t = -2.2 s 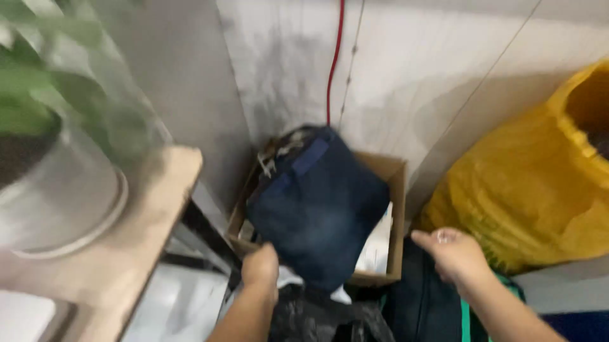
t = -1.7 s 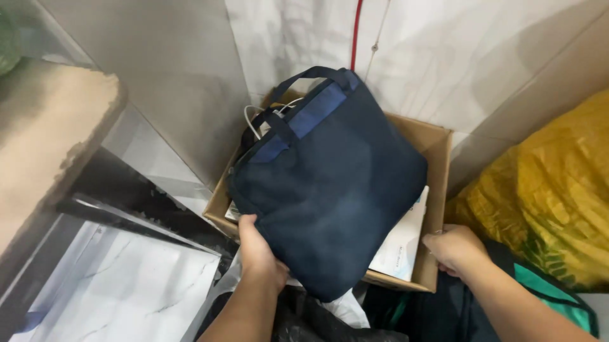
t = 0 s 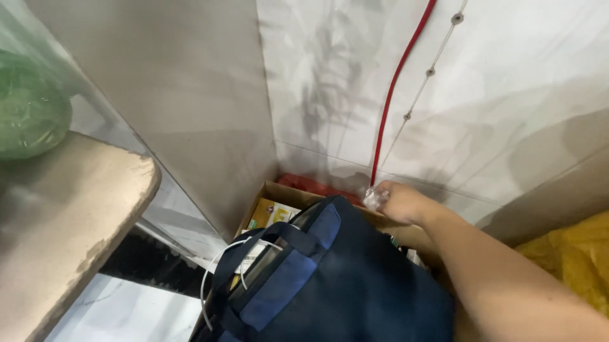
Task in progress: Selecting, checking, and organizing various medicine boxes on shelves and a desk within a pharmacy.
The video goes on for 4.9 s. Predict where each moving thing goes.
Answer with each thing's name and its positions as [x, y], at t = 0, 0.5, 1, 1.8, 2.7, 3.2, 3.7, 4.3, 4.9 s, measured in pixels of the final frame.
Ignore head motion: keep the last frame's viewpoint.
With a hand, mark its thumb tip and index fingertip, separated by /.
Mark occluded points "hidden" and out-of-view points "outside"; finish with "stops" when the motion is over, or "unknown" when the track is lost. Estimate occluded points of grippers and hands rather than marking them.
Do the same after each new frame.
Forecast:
open cardboard box: hidden hidden [360, 306] [353, 260] hidden hidden hidden hidden hidden
right hand: [384, 208]/[378, 196] [387, 199]/[388, 209] [465, 306]/[468, 298] [459, 271]/[464, 256] unknown

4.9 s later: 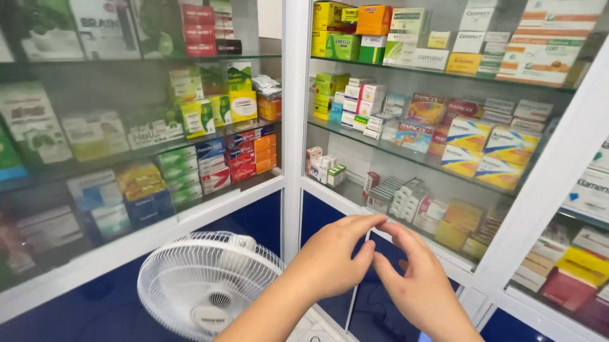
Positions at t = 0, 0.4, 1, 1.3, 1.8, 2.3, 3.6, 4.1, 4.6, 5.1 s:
small red and white medicine box: [371, 184] [371, 184] [371, 184] [371, 184] [376, 188] [367, 168] stops
sliding glass cabinet door: [471, 128] [471, 128] [471, 128] [471, 128] [471, 128] [414, 116] [359, 107] [350, 108] stops
sliding glass cabinet door: [478, 128] [478, 128] [478, 128] [478, 128] [478, 128] [478, 128] [434, 123] [386, 112] [351, 105] [340, 103]
left hand: [375, 245]/[385, 218] [387, 207]/[398, 193] [378, 182]/[386, 172] [348, 185]/[353, 173] [370, 191]/[374, 186] [365, 153]/[366, 154] [385, 145]/[396, 124] [407, 156]/[422, 135] [386, 166]/[402, 140] [370, 160]/[380, 134]
right hand: [377, 257]/[384, 226] [397, 218]/[403, 211] [383, 190]/[391, 186] [365, 190]/[369, 183] [364, 186]/[367, 181] [426, 208]/[430, 204] [443, 142]/[490, 138] [419, 134]/[447, 127] [391, 132]/[416, 120] [367, 128]/[395, 116]

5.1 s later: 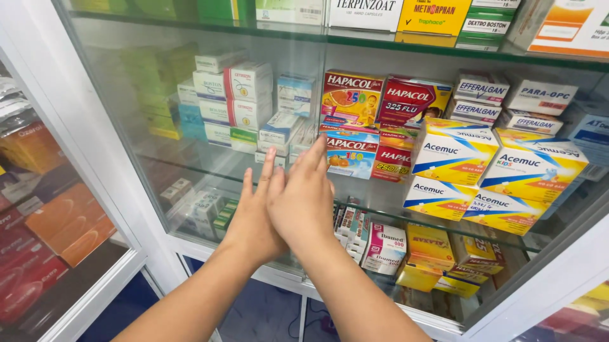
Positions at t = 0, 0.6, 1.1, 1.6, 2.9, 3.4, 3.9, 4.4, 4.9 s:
sliding glass cabinet door: [205, 133] [208, 105] stops
stack of yellow Acemuc boxes: [490, 178] [463, 173] [452, 176] [446, 177] outside outside outside outside hidden
left hand: [299, 223]/[304, 169] [472, 190]/[454, 161] [447, 198]/[405, 134] [424, 191]/[397, 131] outside outside outside outside [538, 241]/[543, 224]
right hand: [280, 169]/[328, 134] [492, 187]/[580, 158] [467, 198]/[560, 153] [472, 198]/[559, 155] outside outside outside outside [513, 281]/[520, 241]

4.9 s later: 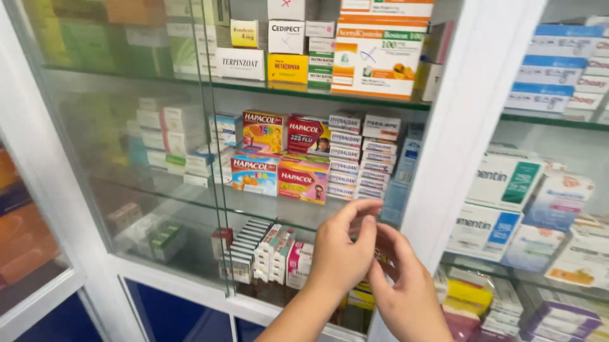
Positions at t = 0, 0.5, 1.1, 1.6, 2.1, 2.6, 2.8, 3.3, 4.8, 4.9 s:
bundle of Para-OPC, Efferalgan and blue Desloratadin boxes: [392, 161] [392, 161] [387, 169] [391, 168] [385, 164] [378, 161] [379, 162] [368, 164] [356, 169] [353, 170]
left hand: [374, 220]/[381, 206] [354, 187]/[346, 162] [348, 187]/[343, 162] [350, 189]/[341, 163] [350, 188]/[339, 154] [352, 187]/[338, 154] [349, 182]/[338, 154] [349, 175]/[333, 156] [329, 158]/[337, 148] [328, 158]/[336, 147]
right hand: [371, 263]/[379, 229] [359, 213]/[400, 193] [372, 206]/[426, 200] [377, 201]/[428, 202] [368, 197]/[433, 190] [358, 197]/[420, 190] [356, 199]/[416, 194] [349, 208]/[403, 193] [348, 200]/[405, 182] [346, 199]/[400, 181]

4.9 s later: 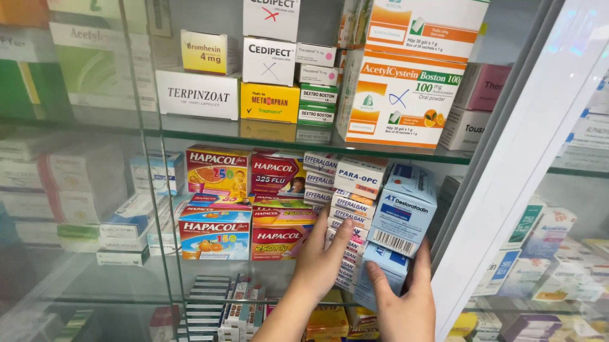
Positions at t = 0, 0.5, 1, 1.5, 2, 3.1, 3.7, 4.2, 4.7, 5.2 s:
bundle of Para-OPC, Efferalgan and blue Desloratadin boxes: [377, 231] [379, 233] [378, 253] [373, 301] outside outside outside hidden hidden hidden
left hand: [349, 221]/[344, 201] [346, 229]/[343, 209] [339, 258]/[334, 222] [328, 323]/[301, 259] outside outside outside outside [347, 327]/[304, 282] [317, 278]/[288, 233]
right hand: [371, 264]/[421, 235] [374, 279]/[429, 247] [372, 312]/[435, 268] outside/[436, 312] outside outside outside outside outside/[394, 299] [335, 253]/[372, 223]

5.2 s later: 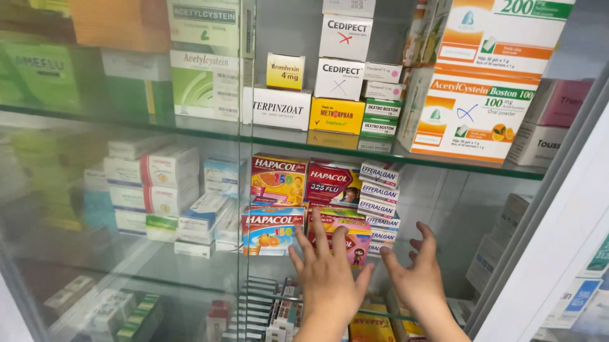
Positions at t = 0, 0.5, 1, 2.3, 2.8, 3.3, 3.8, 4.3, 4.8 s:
stack of white and pink Efferalgan boxes: [379, 207] [383, 203] [383, 205] [399, 211] [398, 212] [422, 219] [441, 238] outside hidden
left hand: [368, 269]/[341, 224] [335, 257]/[325, 220] [340, 258]/[337, 221] [340, 259]/[336, 224] [347, 260]/[338, 220] [454, 207]/[410, 156] [479, 242]/[451, 184] outside unknown
right hand: [384, 250]/[423, 225] [380, 240]/[398, 221] [382, 231]/[416, 215] [383, 247]/[415, 224] [381, 249]/[419, 228] [388, 259]/[434, 240] [392, 291]/[447, 263] outside unknown

